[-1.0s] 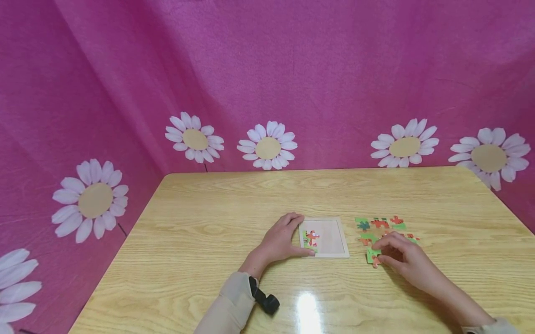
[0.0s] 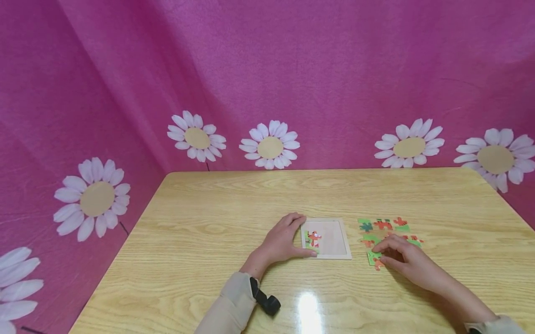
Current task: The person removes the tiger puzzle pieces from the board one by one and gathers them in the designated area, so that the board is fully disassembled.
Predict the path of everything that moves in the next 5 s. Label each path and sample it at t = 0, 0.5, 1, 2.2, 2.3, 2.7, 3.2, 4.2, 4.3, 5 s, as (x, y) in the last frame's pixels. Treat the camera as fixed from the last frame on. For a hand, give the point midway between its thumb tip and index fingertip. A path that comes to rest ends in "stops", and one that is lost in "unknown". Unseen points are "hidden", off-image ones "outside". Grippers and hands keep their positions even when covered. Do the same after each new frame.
orange, white and green puzzle piece: (313, 237) (313, 237) (313, 237) (312, 237) (312, 236) (313, 236) (313, 235) (316, 235) (318, 235) (331, 238)
right hand: (374, 252) (370, 250) (347, 242) (316, 232) (315, 232) (317, 231) (317, 231) (322, 230) (323, 230) (336, 231)

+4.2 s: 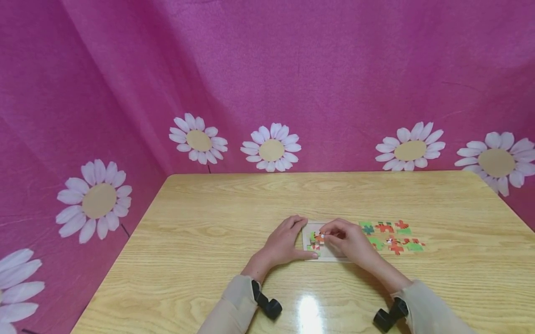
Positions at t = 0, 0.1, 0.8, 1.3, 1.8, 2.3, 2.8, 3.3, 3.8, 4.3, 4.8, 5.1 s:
orange, white and green puzzle piece: (318, 238) (319, 238) (333, 241) (344, 242) (358, 246) (372, 250) (386, 254) (396, 258) (399, 261) (401, 262) stops
right hand: (323, 232) (325, 232) (337, 234) (348, 237) (360, 240) (377, 244) (388, 247) (399, 251) (403, 253) stops

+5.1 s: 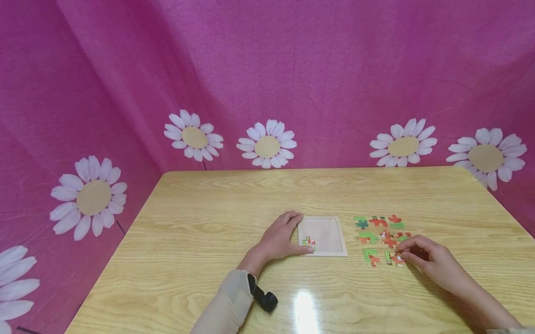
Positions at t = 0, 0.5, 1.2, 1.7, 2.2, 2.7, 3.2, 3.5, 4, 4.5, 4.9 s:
right hand: (396, 247) (387, 243) (350, 239) (333, 238) (318, 237) (312, 237) (312, 237) (312, 237) (312, 236) (313, 233) (319, 232)

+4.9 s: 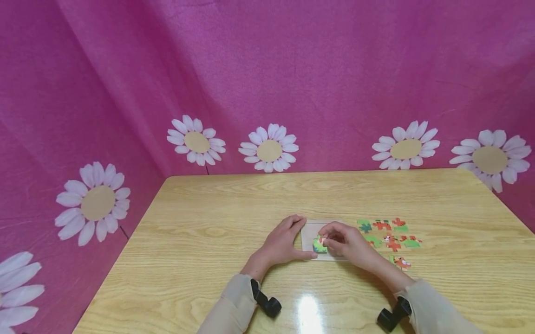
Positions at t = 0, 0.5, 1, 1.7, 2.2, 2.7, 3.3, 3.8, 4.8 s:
green and yellow corner puzzle piece: (320, 245) (331, 246) (348, 245) (375, 249) (392, 252) (404, 255) (418, 259) (423, 260) hidden
right hand: (322, 235) (332, 236) (348, 236) (375, 239) (392, 241) (402, 243) (415, 246) (421, 248) unknown

